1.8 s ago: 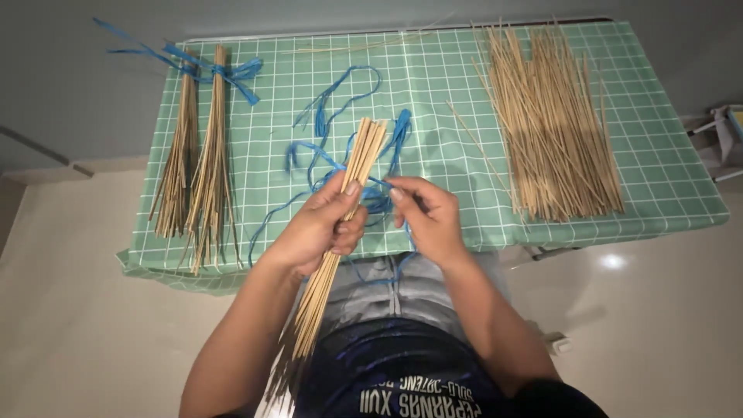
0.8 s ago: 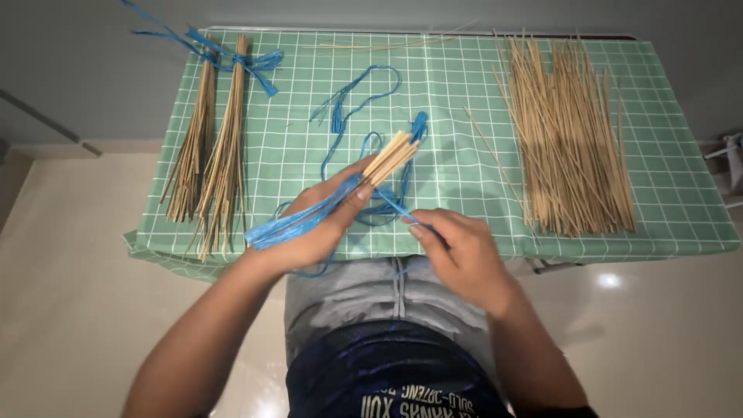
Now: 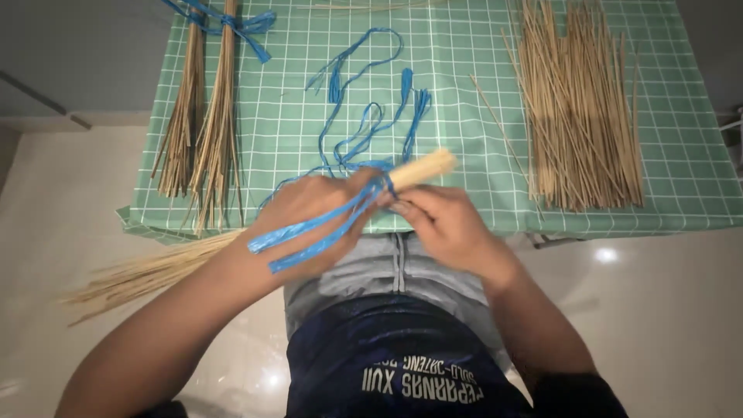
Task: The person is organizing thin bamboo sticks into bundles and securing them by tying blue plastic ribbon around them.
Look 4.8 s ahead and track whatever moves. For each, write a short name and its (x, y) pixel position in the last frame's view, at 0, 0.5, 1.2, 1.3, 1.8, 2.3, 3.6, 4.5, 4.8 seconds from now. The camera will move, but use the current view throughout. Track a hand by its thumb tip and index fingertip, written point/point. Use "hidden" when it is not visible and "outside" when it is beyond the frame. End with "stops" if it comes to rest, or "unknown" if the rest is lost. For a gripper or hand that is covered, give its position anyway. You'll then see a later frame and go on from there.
bundle of thin bamboo sticks: (261, 238) (263, 229) (211, 174) (213, 158) (233, 160) (271, 179) (265, 189) (244, 185) (283, 189)
blue plastic ribbon: (381, 186) (416, 220) (396, 103) (399, 102) (431, 160) (463, 194) (427, 117) (415, 158) (463, 220)
left hand: (376, 202)/(372, 189) (395, 226)/(393, 195) (368, 108)/(360, 111) (371, 111)/(365, 114) (395, 149)/(392, 119) (424, 177)/(454, 131) (405, 130)/(394, 107) (384, 158)/(390, 128) (423, 214)/(448, 188)
right hand: (395, 207)/(387, 210) (427, 202)/(405, 197) (398, 219)/(394, 190) (411, 216)/(406, 192) (494, 194)/(487, 185) (442, 171)/(434, 156) (446, 258)/(440, 236) (467, 207)/(456, 178) (470, 124)/(459, 122)

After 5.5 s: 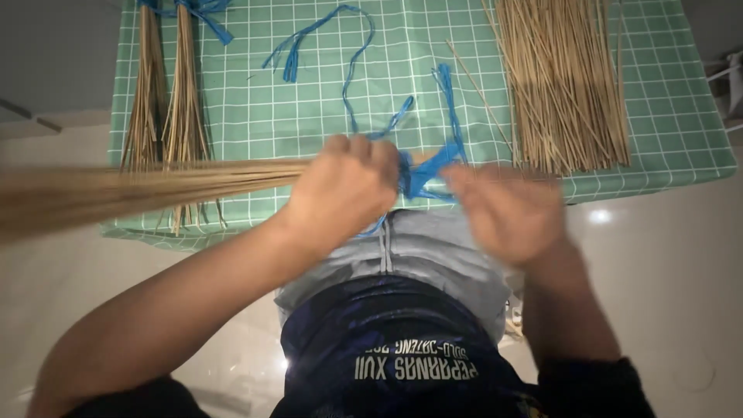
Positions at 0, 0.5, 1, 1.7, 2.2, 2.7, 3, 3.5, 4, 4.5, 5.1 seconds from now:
bundle of thin bamboo sticks: (221, 180) (244, 182) (250, 195) (252, 182) (243, 218) (259, 194) (257, 203) (274, 199) (254, 242) (252, 244) (350, 267)
blue plastic ribbon: (409, 172) (418, 148) (437, 211) (430, 216) (397, 139) (438, 221) (419, 180) (444, 229) (390, 150) (390, 163) (403, 181)
left hand: (362, 164)/(380, 152) (393, 150)/(383, 125) (403, 215)/(402, 201) (399, 211)/(409, 194) (373, 156)/(367, 122) (405, 211)/(416, 201) (396, 182)/(392, 169) (420, 229)/(426, 201) (373, 167)/(369, 137) (376, 179)/(372, 133) (398, 201)/(407, 153)
right hand: (457, 185)/(447, 172) (418, 213)/(406, 210) (461, 123)/(459, 113) (481, 187)/(467, 187) (418, 245)/(405, 212) (437, 154)/(438, 156) (427, 212)/(413, 210) (441, 172)/(430, 168) (410, 227)/(402, 214) (418, 225)/(403, 226) (436, 190)/(418, 197)

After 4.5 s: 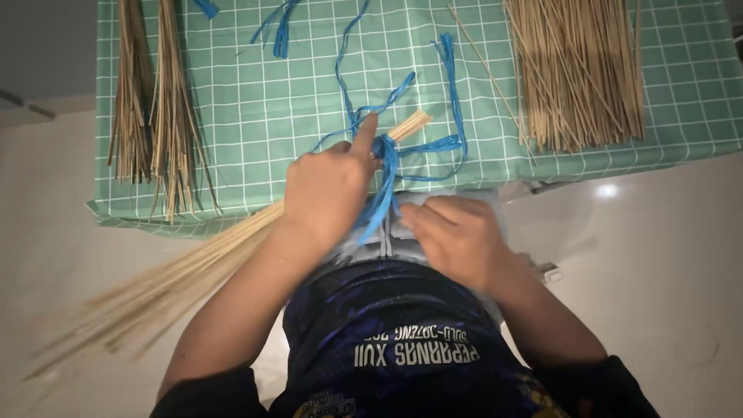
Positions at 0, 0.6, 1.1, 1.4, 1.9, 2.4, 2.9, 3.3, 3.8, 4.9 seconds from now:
bundle of thin bamboo sticks: (244, 237) (347, 257) (378, 246) (374, 246) (372, 241) (370, 238) (372, 239) (374, 240) (376, 233) (370, 234)
blue plastic ribbon: (384, 149) (398, 168) (426, 159) (420, 156) (413, 150) (410, 149) (419, 141) (413, 143) (418, 151) (409, 141)
left hand: (371, 167)/(365, 117) (394, 189)/(403, 138) (419, 153)/(425, 139) (410, 151)/(409, 127) (404, 142)/(407, 138) (395, 149)/(400, 127) (415, 153)/(409, 143) (416, 154)/(419, 141) (410, 146)/(412, 135) (398, 145)/(399, 128)
right hand: (414, 213)/(399, 214) (432, 176)/(413, 185) (503, 168)/(432, 118) (433, 129)/(424, 99) (418, 112)/(410, 87) (414, 102)/(402, 83) (405, 117)/(391, 107) (399, 140)/(386, 130) (431, 164)/(420, 106) (407, 115)/(405, 115)

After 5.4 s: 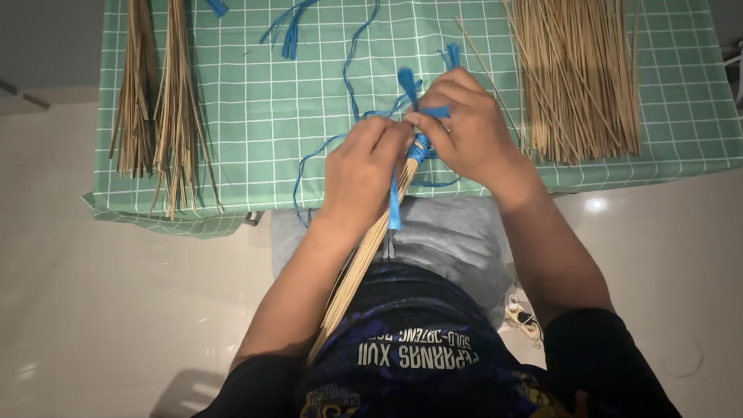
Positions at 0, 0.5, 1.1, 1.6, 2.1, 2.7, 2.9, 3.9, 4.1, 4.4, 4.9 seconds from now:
left hand: (405, 143)/(408, 130) (410, 147)/(416, 153) (404, 138)/(407, 135) (415, 151)/(413, 135) (415, 140)/(420, 129) (402, 145)/(410, 148) (409, 146)/(415, 141) (415, 144)/(418, 138) (413, 145)/(416, 141) (412, 143)/(412, 139) (414, 138)/(418, 136)
right hand: (413, 117)/(417, 113) (422, 112)/(424, 86) (410, 149)/(415, 137) (424, 131)/(426, 132) (420, 135)/(429, 135) (408, 149)/(416, 143) (419, 146)/(424, 145) (425, 151)/(440, 166) (423, 156)/(444, 168) (432, 148)/(445, 153) (442, 152)/(455, 171)

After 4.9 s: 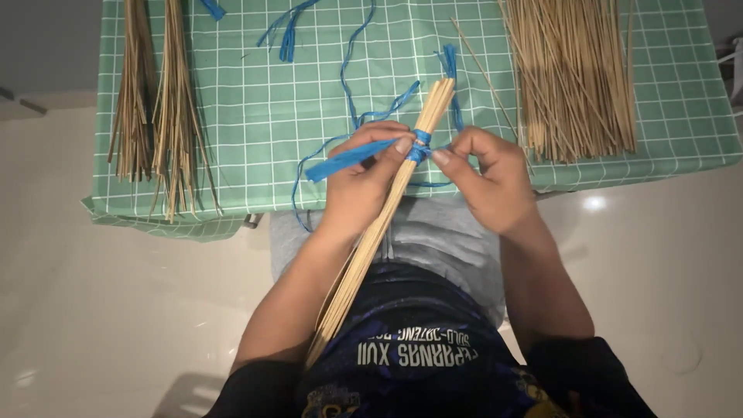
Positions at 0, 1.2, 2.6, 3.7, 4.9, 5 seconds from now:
bundle of thin bamboo sticks: (380, 223) (389, 239) (350, 62) (302, 52) (398, 64) (398, 64)
blue plastic ribbon: (419, 146) (452, 184) (414, 153) (408, 152) (425, 166) (425, 167)
left hand: (409, 139)/(412, 136) (432, 220)/(423, 145) (381, 94)/(395, 102) (381, 108)/(393, 120) (418, 142)/(445, 143) (417, 143)/(445, 142)
right hand: (437, 152)/(451, 170) (485, 151)/(448, 121) (539, 150)/(462, 111) (405, 188)/(414, 170) (429, 178)/(418, 209) (429, 182)/(415, 210)

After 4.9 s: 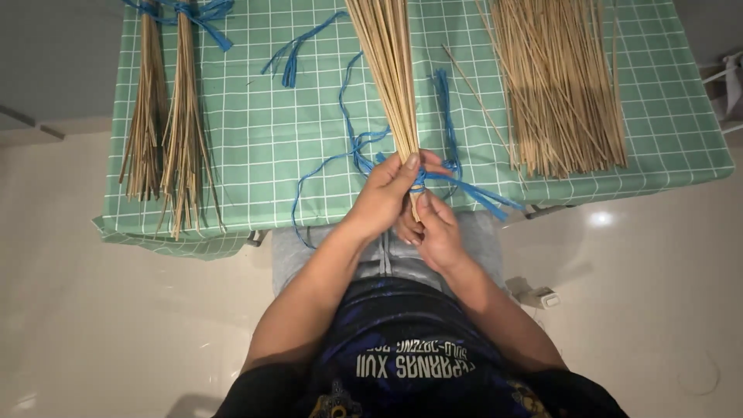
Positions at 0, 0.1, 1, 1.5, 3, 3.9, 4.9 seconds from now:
bundle of thin bamboo sticks: (392, 87) (392, 87) (331, 127) (311, 187) (230, 111) stops
blue plastic ribbon: (418, 180) (417, 181) (463, 196) (445, 139) (236, 7) stops
handful of loose bamboo sticks: (527, 84) (527, 84) (527, 84) (527, 84) (527, 84) (545, 59) (544, 52)
left hand: (413, 158)/(439, 158) (411, 159)/(439, 158) (258, 118)/(263, 101) (260, 215)/(259, 210) (362, 192)/(345, 166) (402, 214)/(393, 194) (400, 215)/(391, 194)
right hand: (425, 192)/(414, 221) (425, 195)/(412, 222) (485, 218)/(486, 230) (512, 187)/(512, 154) (541, 152)/(557, 142) (531, 132)/(558, 109) (551, 116)/(559, 101)

